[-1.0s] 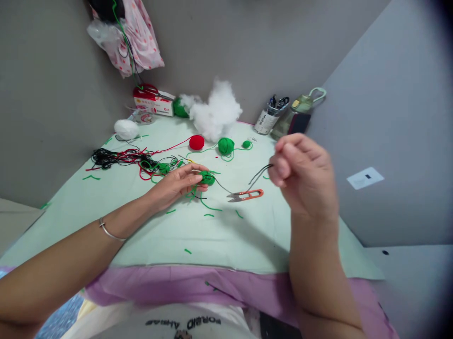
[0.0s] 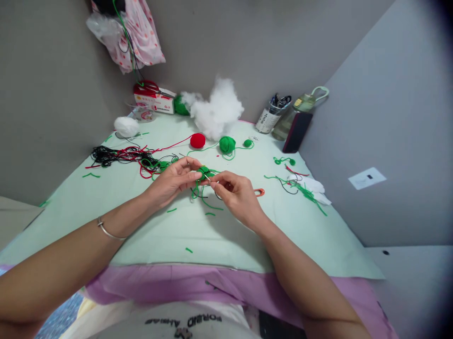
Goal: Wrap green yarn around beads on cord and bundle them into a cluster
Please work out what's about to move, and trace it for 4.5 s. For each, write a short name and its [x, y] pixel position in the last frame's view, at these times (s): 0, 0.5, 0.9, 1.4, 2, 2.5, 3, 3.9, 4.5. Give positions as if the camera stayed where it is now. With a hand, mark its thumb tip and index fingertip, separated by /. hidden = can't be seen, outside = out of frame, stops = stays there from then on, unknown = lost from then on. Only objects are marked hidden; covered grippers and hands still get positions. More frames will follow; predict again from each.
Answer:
green yarn ball with black stripes: [202, 173] [203, 172] [203, 171] [204, 175] [207, 181] [205, 182] [205, 178] stops
needle with black yarn: [210, 181] [207, 179] [205, 179] [214, 184] [240, 172] [309, 136] [215, 181] [215, 184] [210, 184]
left hand: [203, 174]/[200, 168] [203, 175]/[198, 168] [203, 175]/[196, 169] [206, 181]/[200, 172] [208, 186]/[205, 177] [206, 184]/[206, 176] [207, 180]/[205, 172] stops
right hand: [212, 184]/[208, 187] [207, 183]/[208, 186] [204, 180]/[209, 185] [210, 177]/[215, 180] [251, 149]/[255, 154] [327, 123]/[334, 127] [220, 183]/[214, 185] [221, 187]/[215, 191] [212, 185]/[212, 189]

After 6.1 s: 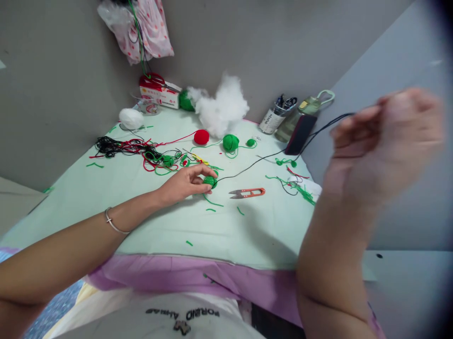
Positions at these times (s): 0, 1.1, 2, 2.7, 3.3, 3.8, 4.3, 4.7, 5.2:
needle with black yarn: hidden [222, 189] [220, 184] [218, 182] [218, 175] [331, 128] [220, 180] [219, 184] [221, 184]
left hand: [214, 189]/[215, 179] [211, 181]/[210, 172] [213, 181]/[216, 172] [214, 180]/[216, 174] [216, 189]/[216, 183] [212, 180]/[212, 175] [212, 179]/[209, 170] [214, 182]/[210, 173] [214, 180]/[215, 170]

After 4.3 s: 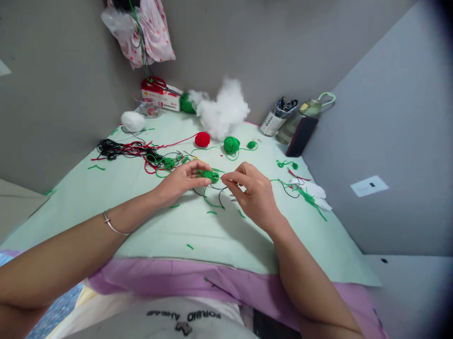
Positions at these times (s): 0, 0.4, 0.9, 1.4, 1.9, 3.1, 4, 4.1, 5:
green yarn ball with black stripes: [209, 176] [209, 178] [212, 177] [213, 175] [212, 174] [225, 167] [217, 173] [216, 174] [220, 187]
needle with black yarn: [222, 182] [221, 186] [222, 187] [223, 185] [221, 185] [229, 178] [223, 183] [222, 183] [240, 169]
left hand: [213, 182]/[210, 172] [215, 185]/[211, 175] [215, 183]/[216, 172] [199, 154]/[195, 163] [210, 169]/[210, 165] [229, 173]/[226, 164] [220, 176]/[215, 171] [221, 178]/[216, 172] [225, 188]/[222, 188]
right hand: [228, 179]/[221, 183] [223, 181]/[218, 186] [220, 179]/[224, 184] [220, 177]/[224, 182] [220, 178]/[222, 182] [231, 174]/[231, 176] [222, 178]/[223, 179] [219, 178]/[223, 178] [250, 158]/[249, 161]

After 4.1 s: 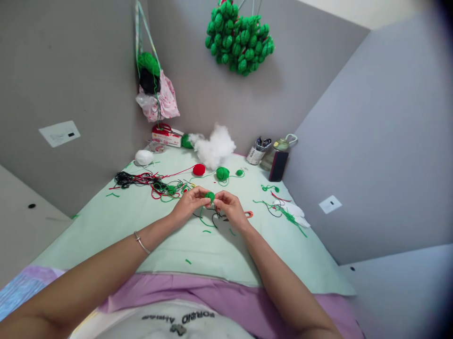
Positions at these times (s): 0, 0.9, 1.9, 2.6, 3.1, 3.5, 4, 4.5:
green yarn ball with black stripes: [210, 198] [213, 208] [210, 200] [207, 207] [209, 200] [211, 209] [212, 206] [210, 204]
needle with black yarn: [215, 205] [228, 193] [219, 206] [219, 209] [222, 208] [220, 207] [224, 208] [238, 199]
left hand: [213, 200]/[210, 196] [217, 208]/[215, 209] [210, 195]/[213, 205] [209, 195]/[209, 198] [199, 181]/[189, 191] [215, 204]/[216, 202] [213, 208]/[216, 204] [214, 202]/[215, 202]
right hand: [212, 201]/[215, 201] [234, 185]/[235, 187] [219, 200]/[216, 207] [219, 201]/[218, 209] [222, 199]/[223, 207] [221, 196]/[221, 206] [224, 194]/[224, 201] [240, 188]/[237, 187]

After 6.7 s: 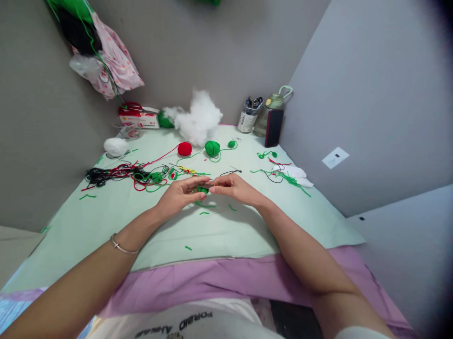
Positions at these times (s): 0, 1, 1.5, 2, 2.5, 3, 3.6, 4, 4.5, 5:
green yarn ball with black stripes: [202, 190] [192, 182] [157, 158] [153, 178] stops
needle with black yarn: [231, 172] [230, 173] [231, 168] [229, 169] [237, 166] [238, 165] [261, 156] [209, 180] [210, 178] [198, 187]
orange thread snips: [211, 187] [228, 204] stops
left hand: [208, 195]/[211, 179] [198, 183]/[195, 164] [164, 158]/[161, 149] [198, 191]/[197, 193] [199, 186]/[200, 185] [207, 184]/[206, 189] [198, 179]/[199, 179] [203, 183]/[204, 179] [199, 175]/[197, 185] [202, 181]/[203, 182]
right hand: [210, 190]/[209, 196] [240, 170]/[236, 174] [237, 157]/[239, 156] [235, 151]/[239, 152] [245, 147]/[249, 147] [246, 146]/[249, 147] [271, 141]/[276, 140] [207, 174]/[209, 178] [210, 172]/[211, 174] [198, 190]/[198, 193]

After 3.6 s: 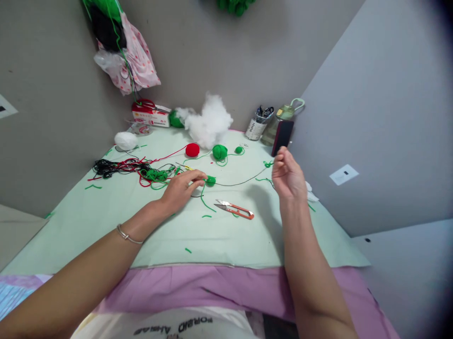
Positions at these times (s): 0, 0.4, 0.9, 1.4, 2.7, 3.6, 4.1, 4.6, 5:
plain green yarn ball: [210, 181] [210, 181] [210, 181] [210, 181] [210, 181] [202, 174] [204, 178] stops
needle with black yarn: [269, 165] [216, 183] [217, 182] [204, 189] [234, 174] [213, 179] [209, 185] stops
left hand: [204, 181]/[205, 181] [210, 186]/[211, 182] [206, 178]/[204, 187] [209, 183]/[209, 184] [205, 182]/[202, 180] [205, 178]/[203, 170] [206, 183]/[202, 173] stops
right hand: [282, 151]/[287, 150] [215, 177]/[216, 181] [218, 176]/[218, 178] [205, 192]/[204, 196] [239, 170]/[236, 172] [215, 176]/[213, 180] [210, 185]/[209, 192] [211, 187]/[211, 195] [211, 189]/[211, 195]

